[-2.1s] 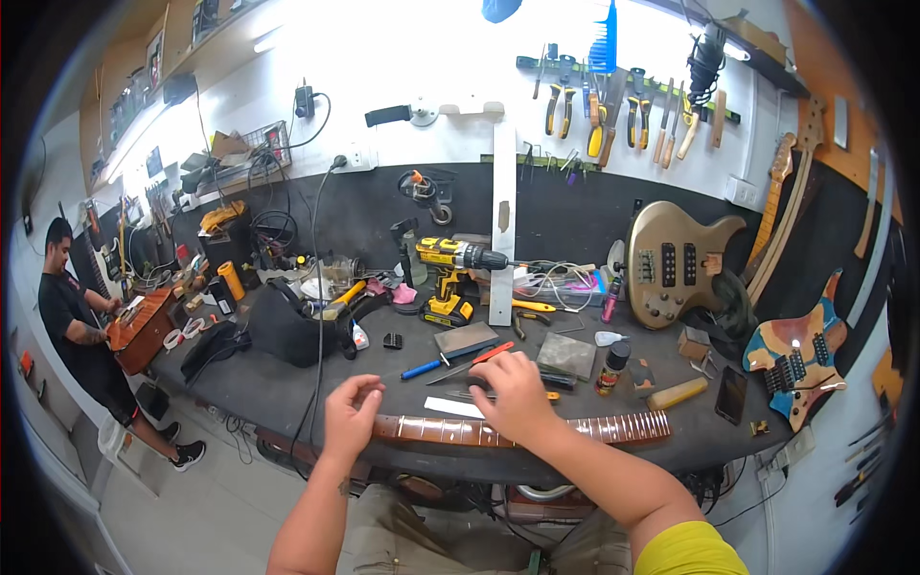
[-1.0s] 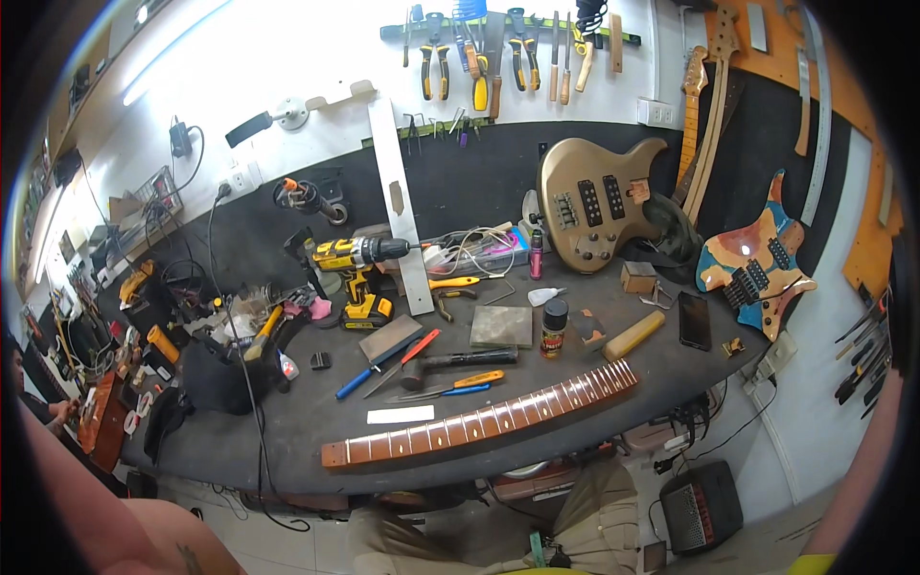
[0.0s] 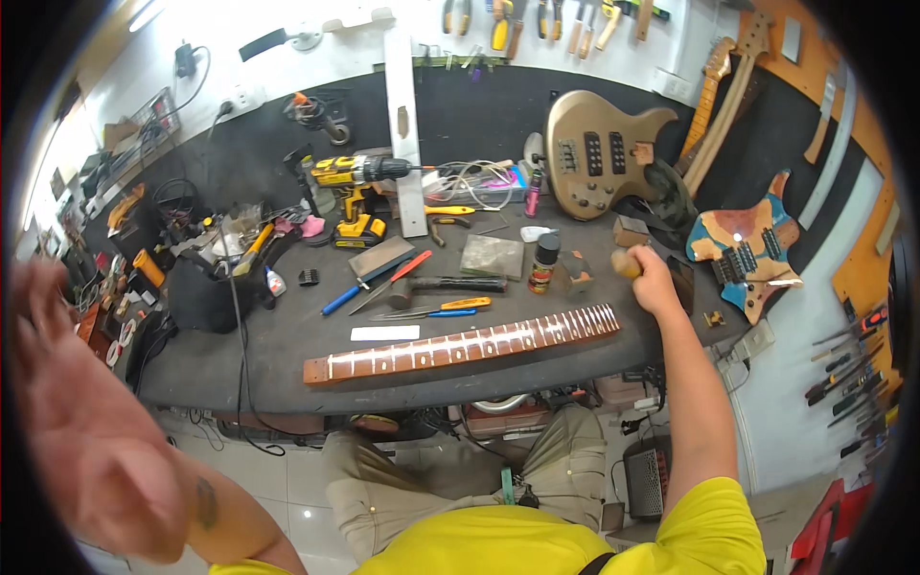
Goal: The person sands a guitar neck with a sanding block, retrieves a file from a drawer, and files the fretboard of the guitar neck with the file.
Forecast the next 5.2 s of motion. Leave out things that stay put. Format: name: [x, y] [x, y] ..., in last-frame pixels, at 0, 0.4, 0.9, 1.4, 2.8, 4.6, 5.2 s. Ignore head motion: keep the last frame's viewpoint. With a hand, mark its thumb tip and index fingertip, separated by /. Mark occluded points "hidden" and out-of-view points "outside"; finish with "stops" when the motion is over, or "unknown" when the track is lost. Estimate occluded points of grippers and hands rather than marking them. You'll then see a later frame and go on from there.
yellow wooden sanding block: [627, 263] [621, 303] [427, 386] [311, 383] [312, 356] [290, 436] [361, 427]
right hand: [636, 275]/[627, 263] [630, 299]/[615, 269] [429, 359]/[409, 366] [352, 381]/[336, 356] [346, 376]/[330, 359] [332, 450]/[350, 461] [369, 421]/[361, 419]

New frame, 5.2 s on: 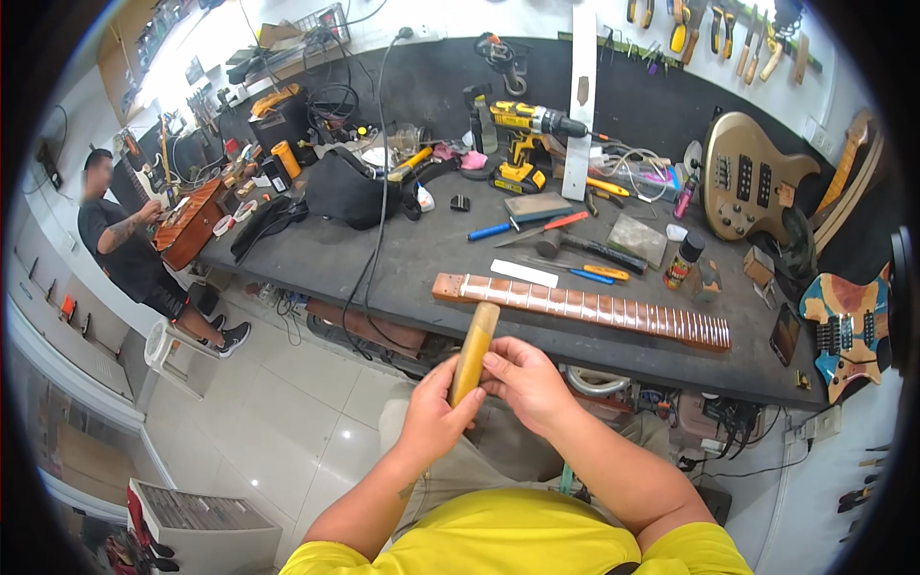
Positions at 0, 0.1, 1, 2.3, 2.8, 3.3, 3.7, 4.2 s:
yellow wooden sanding block: [473, 355] [477, 361] [522, 354] [418, 316] [414, 283] [420, 276] [418, 304] [437, 307]
left hand: [479, 388]/[472, 351] [485, 393]/[481, 358] [510, 388]/[492, 335] [422, 332]/[421, 312] [430, 310]/[418, 270] [413, 305]/[402, 267] [428, 340]/[406, 287] [436, 330]/[424, 289]
right hand: [486, 350]/[476, 348] [491, 357]/[478, 354] [544, 335]/[523, 336] [791, 546]/outside outside/[388, 537] [599, 380]/[600, 365] [496, 323]/[494, 305] [487, 321]/[482, 284]

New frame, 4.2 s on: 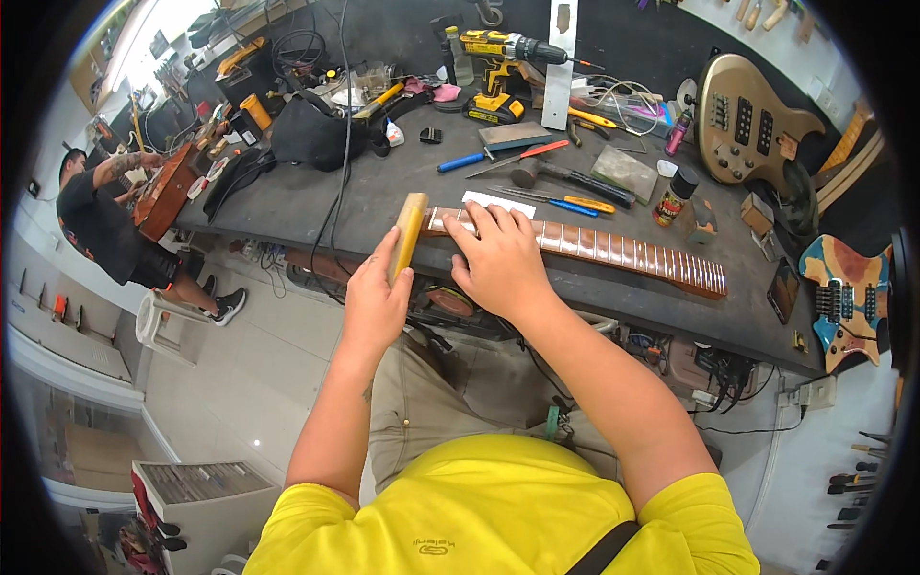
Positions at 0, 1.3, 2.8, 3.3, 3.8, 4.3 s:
yellow wooden sanding block: [407, 240] [420, 227] [425, 207] [420, 248] [423, 215] [419, 254]
left hand: [407, 265]/[392, 222] [417, 259]/[412, 215] [421, 241]/[415, 197] [419, 265]/[415, 219] [419, 253]/[413, 209] [421, 267]/[416, 220]

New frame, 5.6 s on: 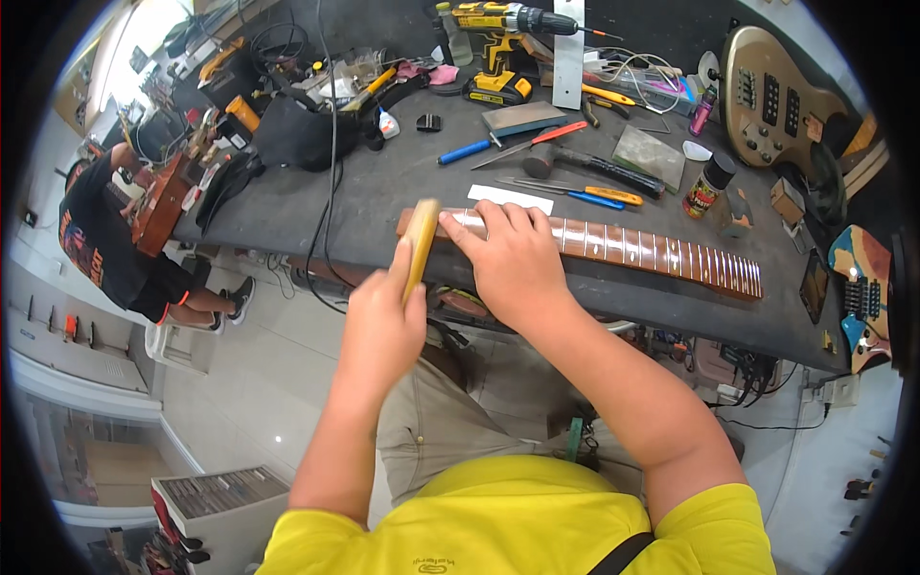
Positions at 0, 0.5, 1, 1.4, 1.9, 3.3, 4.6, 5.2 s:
yellow wooden sanding block: [418, 247] [424, 201] [421, 245] [427, 211] [421, 233] [403, 255] [346, 177] [351, 173]
left hand: [419, 263]/[411, 214] [421, 239]/[411, 193] [417, 268]/[413, 222] [419, 245]/[412, 197] [420, 265]/[411, 214] [397, 294]/[383, 240] [352, 194]/[329, 163] [356, 188]/[337, 159]
right hand: [468, 272]/[449, 210] [462, 271]/[441, 208] [468, 276]/[449, 211] [478, 239]/[445, 210] [467, 271]/[447, 209] [465, 260]/[446, 213] [498, 264]/[476, 213] [495, 260]/[453, 221]

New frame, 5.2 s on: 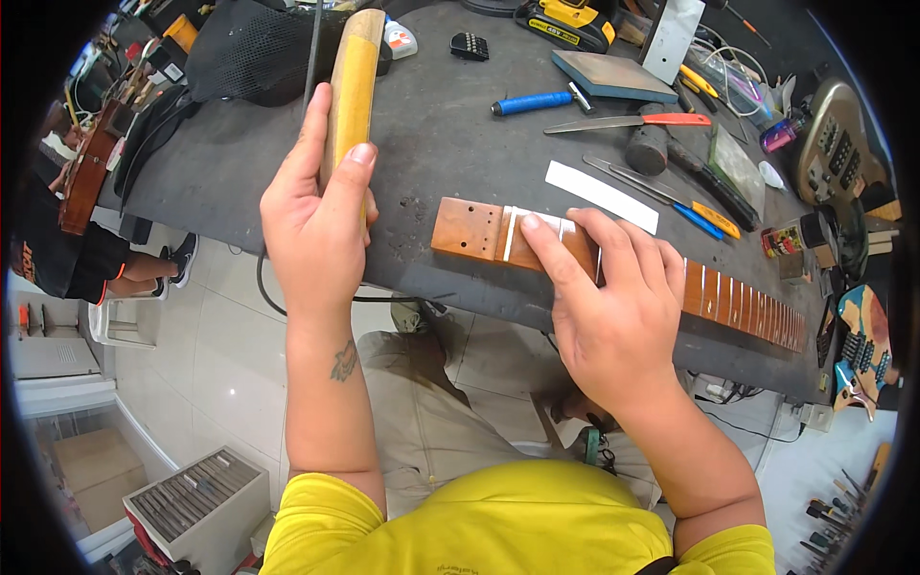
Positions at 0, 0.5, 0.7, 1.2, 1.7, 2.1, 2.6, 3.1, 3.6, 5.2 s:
yellow wooden sanding block: [352, 112] [361, 99] [365, 100] [365, 100] [358, 99] [402, 99] [397, 76] hidden hidden hidden
left hand: [362, 141]/[328, 87] [377, 131]/[339, 78] [380, 132]/[342, 78] [381, 136]/[346, 82] [368, 128]/[338, 82] [391, 139]/[383, 84] [371, 109]/[350, 79] [377, 107]/[357, 87] [381, 104]/[359, 83] [391, 100]/[368, 86]
right hand: [572, 282]/[532, 223] [554, 294]/[526, 256] [550, 286]/[516, 235] [549, 304]/[521, 265] [535, 296]/[521, 251] [567, 333]/[580, 301] [625, 529]/[623, 529] outside outside outside

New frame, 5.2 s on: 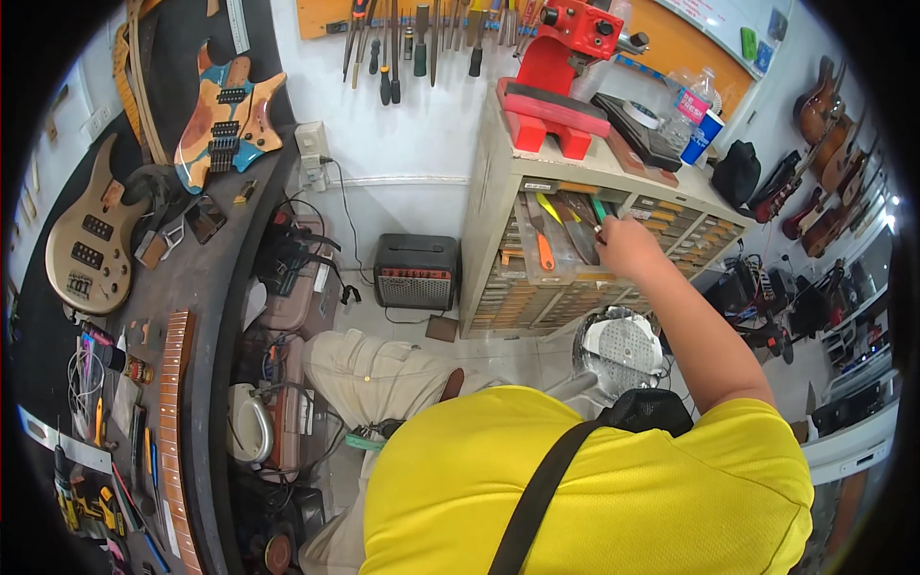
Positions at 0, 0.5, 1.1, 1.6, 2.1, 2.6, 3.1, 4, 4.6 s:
large flat file with orange handle: [536, 226] [539, 223] [580, 222] [309, 183] outside outside outside outside outside
right hand: [598, 243]/[607, 237] [542, 239]/[557, 234] [631, 245]/[641, 247] [431, 241]/[419, 249] [276, 553]/[267, 559] outside [209, 558]/[200, 574] stops

